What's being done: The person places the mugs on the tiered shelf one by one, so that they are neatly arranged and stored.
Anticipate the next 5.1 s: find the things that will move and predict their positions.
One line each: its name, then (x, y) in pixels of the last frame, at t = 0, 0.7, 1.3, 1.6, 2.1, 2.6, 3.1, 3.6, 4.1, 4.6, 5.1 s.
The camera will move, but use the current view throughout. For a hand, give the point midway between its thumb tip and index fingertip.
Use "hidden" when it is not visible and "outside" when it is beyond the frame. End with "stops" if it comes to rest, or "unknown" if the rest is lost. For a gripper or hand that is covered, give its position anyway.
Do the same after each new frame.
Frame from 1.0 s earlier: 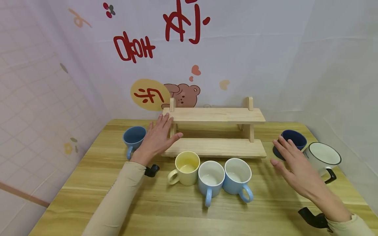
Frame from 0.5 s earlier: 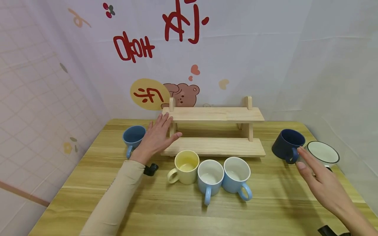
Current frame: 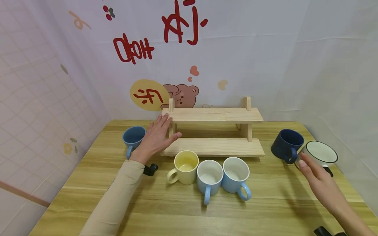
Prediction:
dark navy mug: (287, 144) (287, 144) (283, 143) (282, 143) (287, 137) (284, 123) (254, 110) (218, 104) (199, 99) (186, 96) (182, 99)
right hand: (304, 159) (294, 154) (280, 151) (280, 151) (289, 147) (290, 138) (262, 126) (224, 117) (201, 108) (185, 103) (178, 104)

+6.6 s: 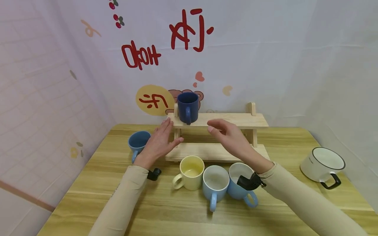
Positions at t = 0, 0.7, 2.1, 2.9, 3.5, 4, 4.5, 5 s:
light blue mug with white interior: (240, 182) (240, 182) (240, 182) (242, 180) (245, 167) (238, 149) (228, 135) (221, 119)
right hand: (208, 126) (245, 146) (260, 191) (254, 200) (262, 183) (256, 167) (242, 151) (231, 132)

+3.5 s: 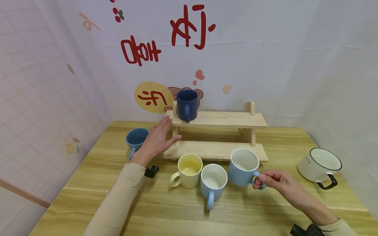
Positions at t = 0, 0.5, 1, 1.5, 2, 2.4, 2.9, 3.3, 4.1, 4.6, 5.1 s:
light blue mug with white interior: (244, 167) (238, 150) (228, 135) (222, 119) (216, 108) (211, 105) stops
right hand: (260, 183) (254, 167) (241, 151) (231, 132) (221, 118) (213, 113) (210, 111) (208, 111) (219, 119) (228, 140) (236, 168)

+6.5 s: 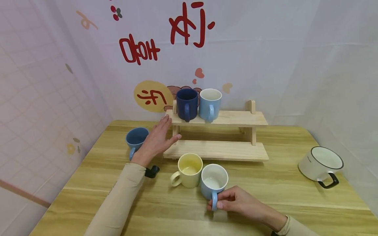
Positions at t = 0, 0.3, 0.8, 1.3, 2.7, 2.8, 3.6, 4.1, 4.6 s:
light blue mug with white interior: (214, 182) (217, 180) (224, 164) (239, 137) (236, 104) stops
right hand: (214, 208) (225, 202) (235, 180) (249, 154) (238, 110) (238, 110) (235, 110) (236, 110) (245, 117)

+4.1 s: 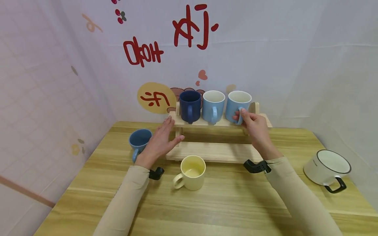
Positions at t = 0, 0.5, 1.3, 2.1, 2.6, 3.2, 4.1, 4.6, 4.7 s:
yellow mug: (193, 172) (193, 172) (193, 172) (193, 172) (193, 172) (194, 172) (188, 153) (187, 144) (187, 143)
left hand: (178, 129) (177, 128) (164, 134) (171, 160) (176, 176) (182, 182) (181, 166) (183, 155) (184, 154)
right hand: (239, 111) (249, 119) (264, 125) (260, 130) (260, 131) unknown

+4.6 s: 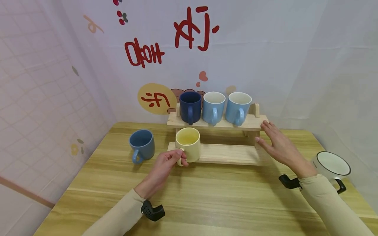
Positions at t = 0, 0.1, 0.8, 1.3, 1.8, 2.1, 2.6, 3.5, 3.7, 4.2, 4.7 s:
left hand: (183, 156) (184, 155) (187, 152) (188, 150) (179, 151) (172, 152) (156, 155) (119, 150) (119, 151) (130, 154) (138, 154)

